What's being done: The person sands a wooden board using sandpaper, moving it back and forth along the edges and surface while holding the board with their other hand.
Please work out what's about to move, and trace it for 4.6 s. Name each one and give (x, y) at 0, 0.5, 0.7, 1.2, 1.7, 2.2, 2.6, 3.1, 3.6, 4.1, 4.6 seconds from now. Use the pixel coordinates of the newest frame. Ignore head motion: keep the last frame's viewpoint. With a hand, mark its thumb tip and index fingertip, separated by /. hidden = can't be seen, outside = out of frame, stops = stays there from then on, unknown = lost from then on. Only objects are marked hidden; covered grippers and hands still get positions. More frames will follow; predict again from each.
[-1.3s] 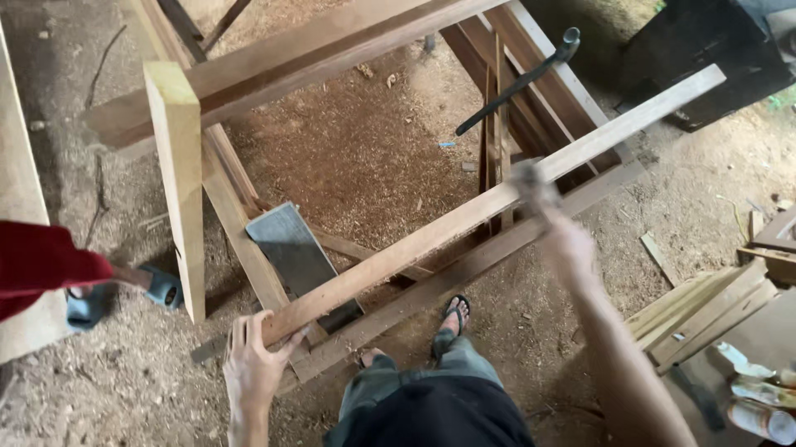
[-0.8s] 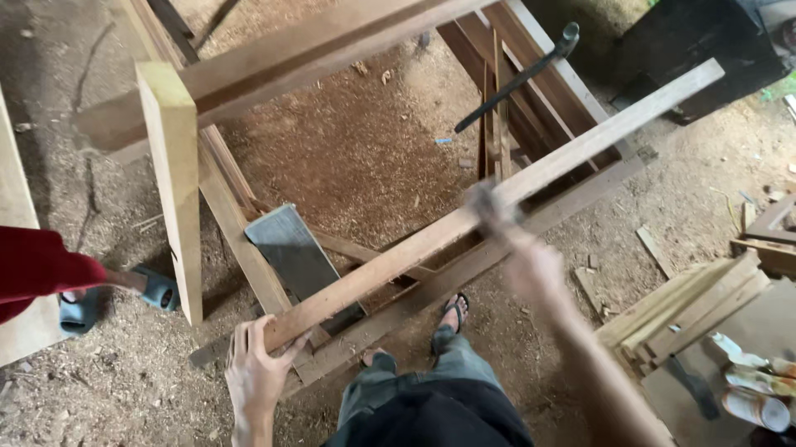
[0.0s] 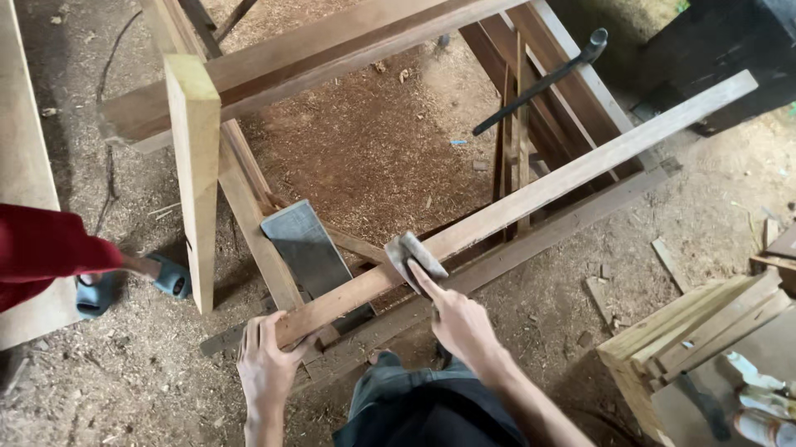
gray sandpaper block: (415, 261) (423, 248) (384, 278) (364, 281) (460, 233) (526, 200) (469, 218) (412, 245) (475, 207) (527, 189) (551, 187)
left hand: (315, 335)/(276, 317) (314, 334)/(276, 314) (311, 334)/(273, 314) (312, 337)/(276, 311) (315, 328)/(274, 311) (310, 324)/(271, 307) (307, 319)/(269, 303) (307, 315)/(273, 298) (308, 308)/(273, 294) (305, 309)/(270, 296) (305, 313)/(268, 299)
right hand: (453, 297)/(420, 255) (451, 304)/(431, 263) (449, 311)/(418, 283) (424, 307)/(387, 268) (466, 276)/(458, 239) (524, 249)/(518, 210) (496, 248)/(491, 244) (427, 281)/(422, 256) (474, 237)/(467, 271) (510, 234)/(507, 195) (541, 229)/(543, 200)

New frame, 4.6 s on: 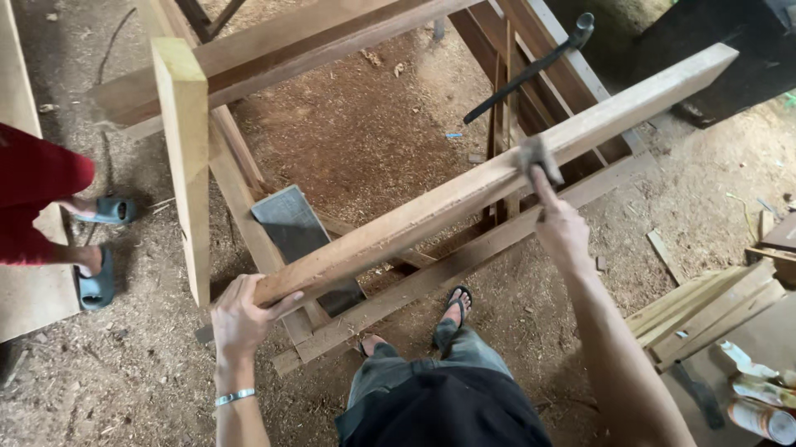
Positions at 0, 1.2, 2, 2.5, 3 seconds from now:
gray sandpaper block: (539, 161) (491, 179) (517, 167) (552, 145) (515, 162)
right hand: (531, 203)/(532, 175) (500, 221)/(496, 223) (508, 199)/(508, 232) (525, 174)/(519, 216) (524, 201)/(513, 171)

